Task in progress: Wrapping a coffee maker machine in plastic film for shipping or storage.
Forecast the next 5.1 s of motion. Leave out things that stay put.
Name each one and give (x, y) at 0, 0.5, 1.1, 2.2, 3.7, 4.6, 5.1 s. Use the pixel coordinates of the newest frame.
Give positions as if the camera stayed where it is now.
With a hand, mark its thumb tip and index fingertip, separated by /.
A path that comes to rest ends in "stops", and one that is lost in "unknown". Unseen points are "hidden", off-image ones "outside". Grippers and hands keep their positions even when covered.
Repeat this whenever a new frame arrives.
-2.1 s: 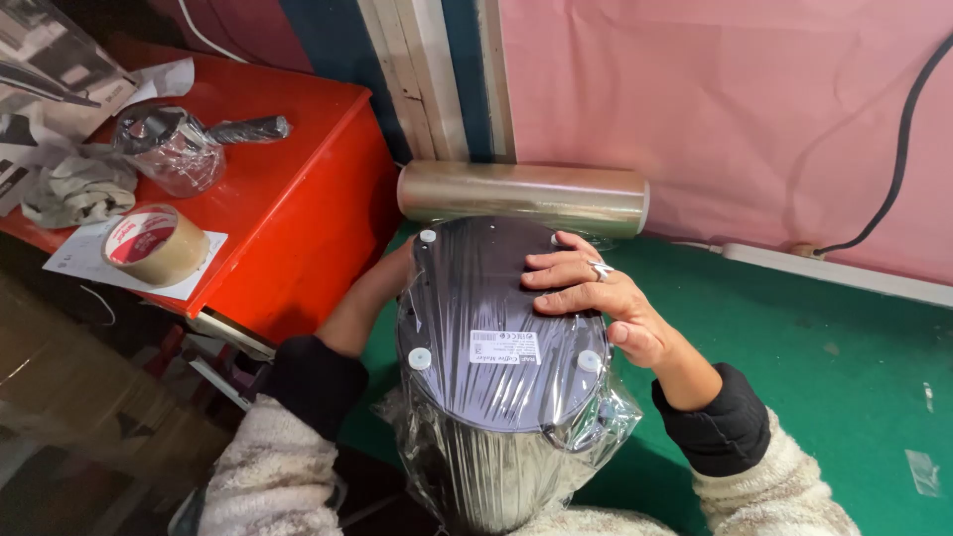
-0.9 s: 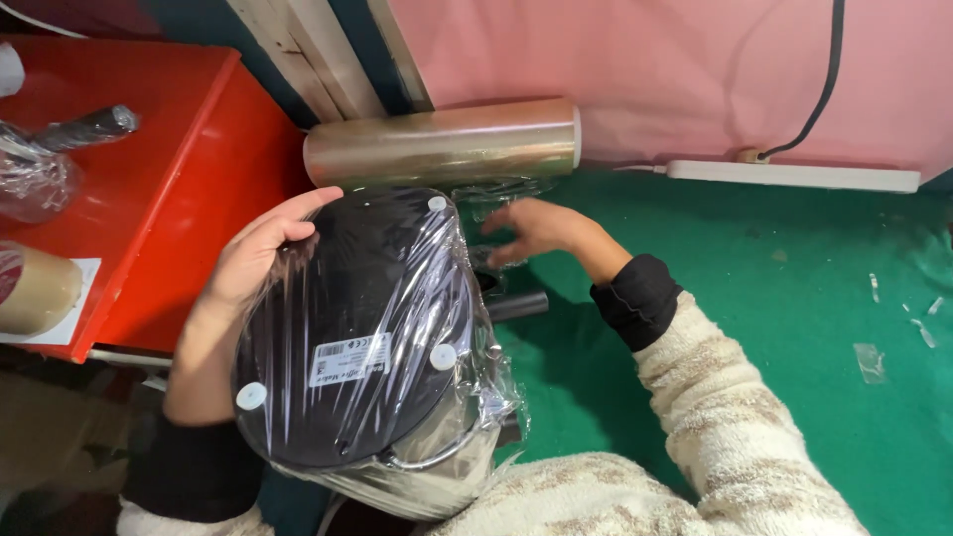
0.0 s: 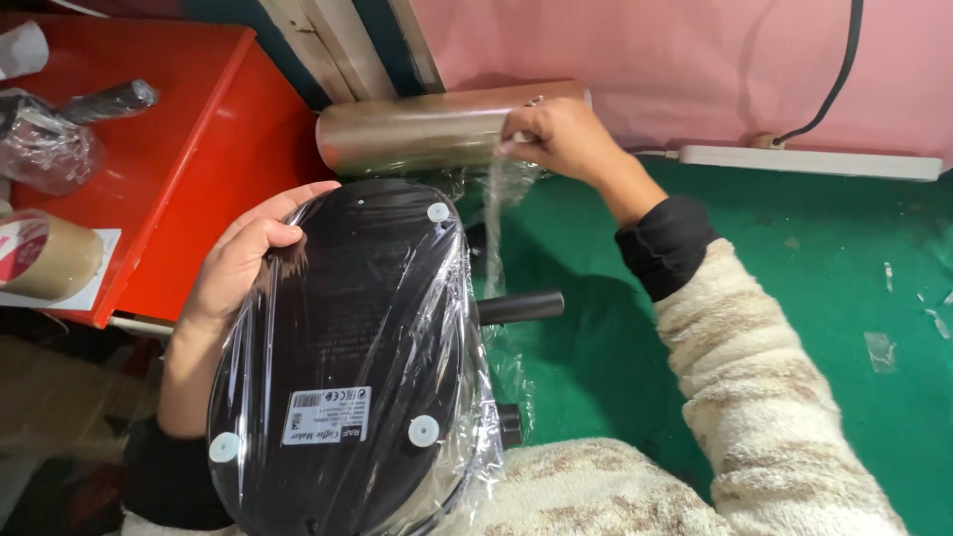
black and silver coffee maker: (350, 362) (346, 363) (340, 371) (383, 384) (387, 412) (450, 423) (493, 394)
sheet of clear plastic film: (484, 283) (503, 275) (501, 297) (456, 358) (478, 383) (478, 433) (480, 414)
left hand: (289, 231)/(329, 187) (290, 234)/(331, 190) (278, 242)/(321, 195) (304, 236)/(319, 245) unknown
right hand: (499, 149)/(510, 133) (556, 203)/(543, 171) (475, 245)/(481, 233) (420, 214)/(407, 225) (459, 250)/(404, 236) (487, 281)/(414, 239) (540, 233)/(471, 186)

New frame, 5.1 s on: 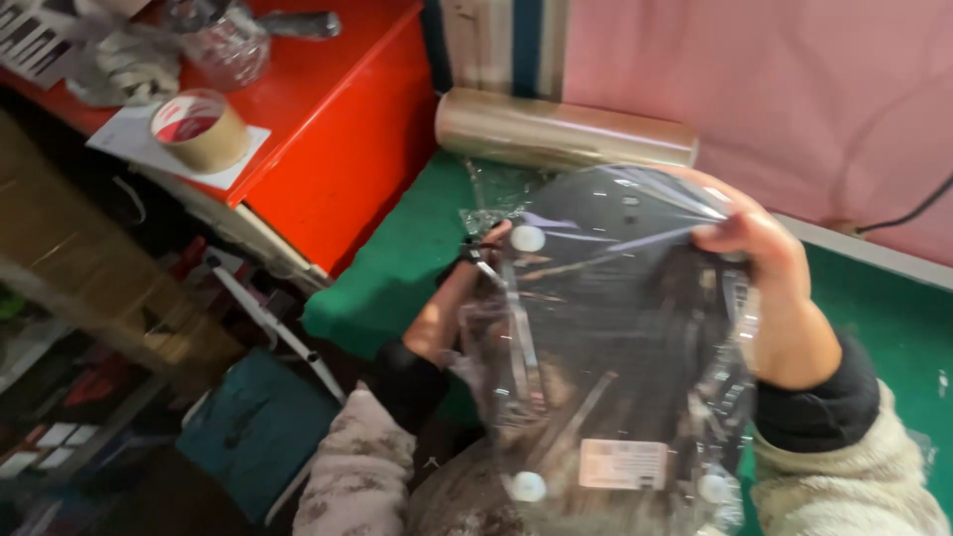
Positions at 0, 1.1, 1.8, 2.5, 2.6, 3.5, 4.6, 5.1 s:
black and silver coffee maker: (614, 357) (669, 376) (675, 386) (657, 395) (665, 392) (711, 419) (525, 257) (519, 245)
round black drip tray: (601, 303) (601, 303) (511, 254) (478, 216) (483, 226) (494, 307) hidden hidden
sheet of clear plastic film: (596, 372) (638, 432) (641, 437) (586, 406) (593, 396) (650, 431) (468, 84) (487, 356)
left hand: (492, 253)/(509, 241) (524, 277)/(513, 283) (512, 246)/(480, 242) (450, 196)/(457, 192) (453, 208)/(461, 206) (473, 285)/(469, 247) unknown
right hand: (725, 220)/(645, 178) (854, 324)/(789, 273) (847, 373)/(780, 294) (770, 373)/(744, 310) (772, 375)/(745, 299) (846, 419)/(828, 346) (575, 411)/(574, 374) (570, 370)/(573, 371)

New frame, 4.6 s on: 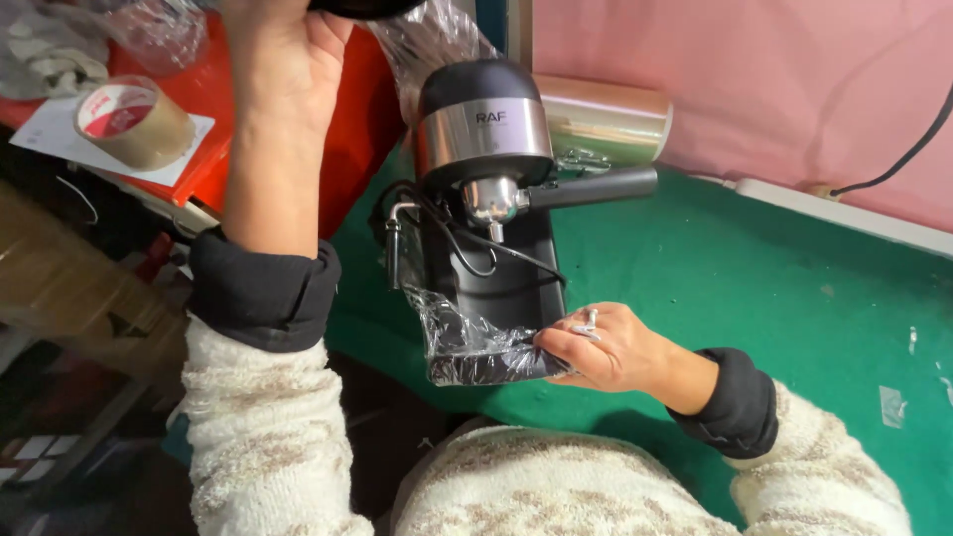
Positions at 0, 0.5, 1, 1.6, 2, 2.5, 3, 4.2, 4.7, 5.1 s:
black and silver coffee maker: (485, 216) (481, 205) (461, 188) (464, 175) (466, 165) (468, 153) (454, 187) stops
round black drip tray: hidden hidden (367, 90) (535, 214) (503, 230) (470, 239) (596, 307) (562, 336) (549, 348) (549, 348)
sheet of clear plastic film: (432, 45) (463, 324) (457, 292) (675, 138) (580, 148) (492, 151) (446, 166) stops
right hand: (545, 372)/(543, 335) (541, 332)/(542, 332) (512, 300)/(509, 304) (532, 327)/(530, 310) (532, 313)/(525, 274) (507, 310)/(480, 236) (642, 296)/(634, 284) (547, 397)/(526, 360) (514, 306)/(502, 279) (529, 302)/(516, 274)

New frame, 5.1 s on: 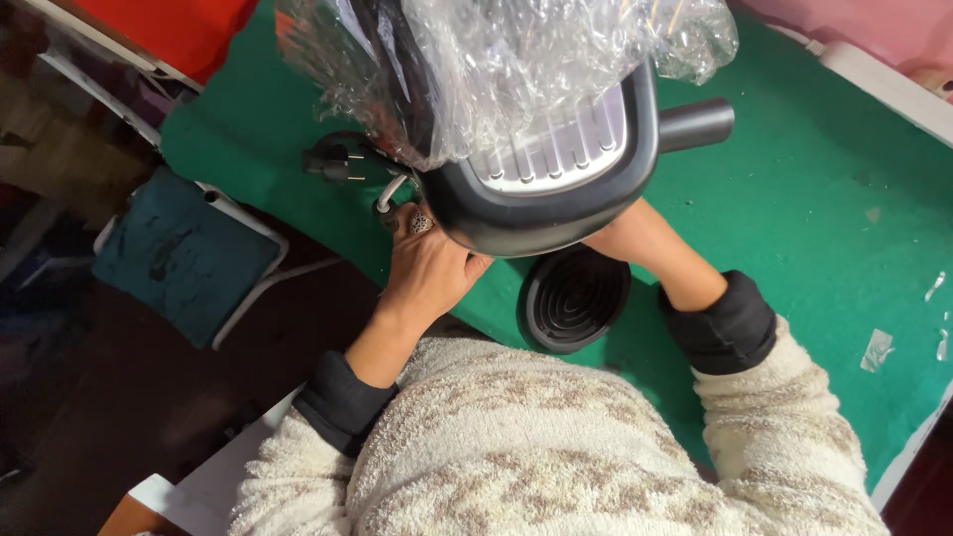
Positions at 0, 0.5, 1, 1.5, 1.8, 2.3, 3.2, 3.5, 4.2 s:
left hand: (494, 250)/(482, 225) (506, 233)/(495, 196) (496, 220)/(497, 195) (487, 223)/(489, 201) (482, 222)/(483, 201) (481, 224)/(479, 202) (475, 225)/(476, 199) (475, 223)/(476, 198) (479, 216)/(462, 180)
right hand: (554, 226)/(545, 187) (548, 206)/(547, 177) (559, 234)/(546, 208) (576, 212)/(558, 181) (563, 229)/(547, 198) (576, 212)/(559, 195) (573, 161)/(578, 153) (596, 130)/(604, 121) (585, 174)/(580, 148)

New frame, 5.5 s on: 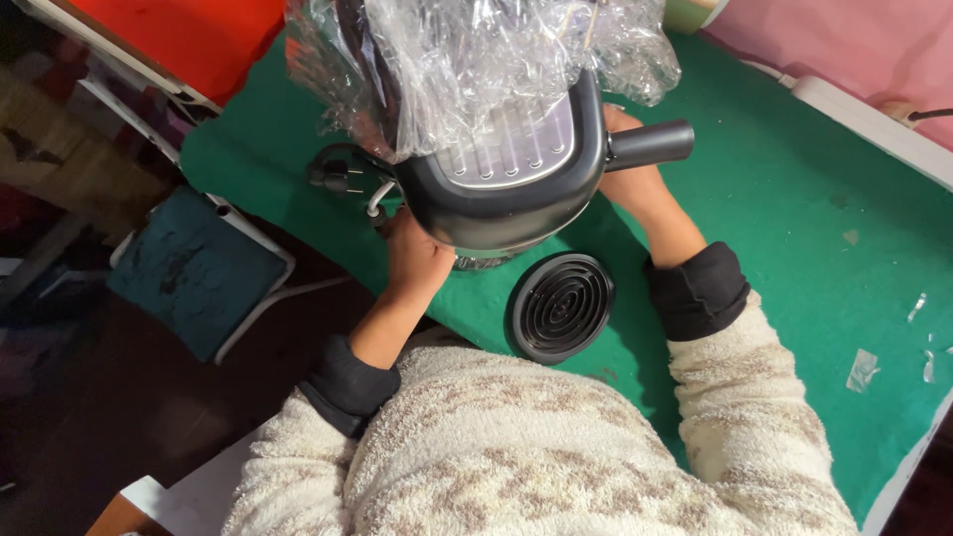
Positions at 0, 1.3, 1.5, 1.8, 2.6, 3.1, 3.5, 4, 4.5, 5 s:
left hand: (453, 217)/(447, 202) (457, 246)/(453, 219) (486, 290)/(475, 246) (486, 290)/(463, 228) (493, 284)/(468, 236) (491, 284)/(465, 231) (479, 282)/(436, 220) (500, 274)/(471, 230) (484, 269)/(462, 215) (506, 329)/(505, 313)
right hand: (560, 148)/(563, 115) (485, 260)/(466, 223) (491, 272)/(470, 252) (495, 278)/(469, 256) (551, 168)/(555, 144) (504, 219)/(498, 182) (499, 229)/(486, 184) (501, 196)/(491, 155) (523, 199)/(507, 171) (605, 283)/(614, 256)

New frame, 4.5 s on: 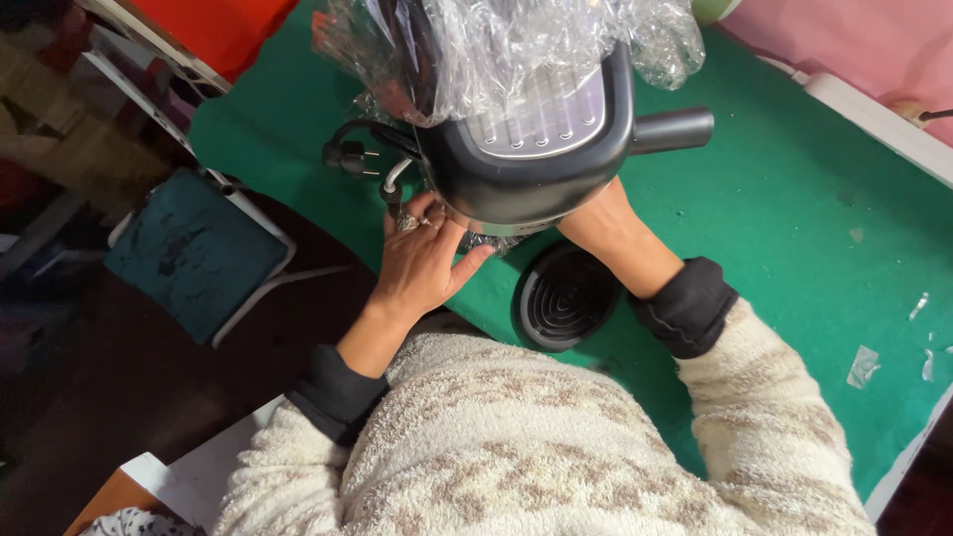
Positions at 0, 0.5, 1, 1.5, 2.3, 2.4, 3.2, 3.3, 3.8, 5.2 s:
round black drip tray: (569, 296) (576, 289) (579, 297) (543, 259) (493, 236) (493, 237) (494, 239) (495, 240) (516, 245) (524, 260)
left hand: (492, 253)/(472, 196) (513, 313)/(513, 297) (517, 322)/(520, 300) (501, 294)/(483, 257) (445, 207)/(440, 190) (450, 210)/(441, 194) (451, 215)/(437, 193) (452, 217)/(439, 195) (464, 251)/(443, 209) (458, 271)/(459, 259)
right hand: (535, 183)/(520, 154) (614, 271)/(624, 244) (608, 264)/(621, 250) (597, 229)/(600, 197) (559, 198)/(553, 187) (557, 199)/(551, 187) (566, 206)/(557, 187) (568, 206)/(555, 191) (578, 196)/(572, 208) (590, 277)/(560, 255)

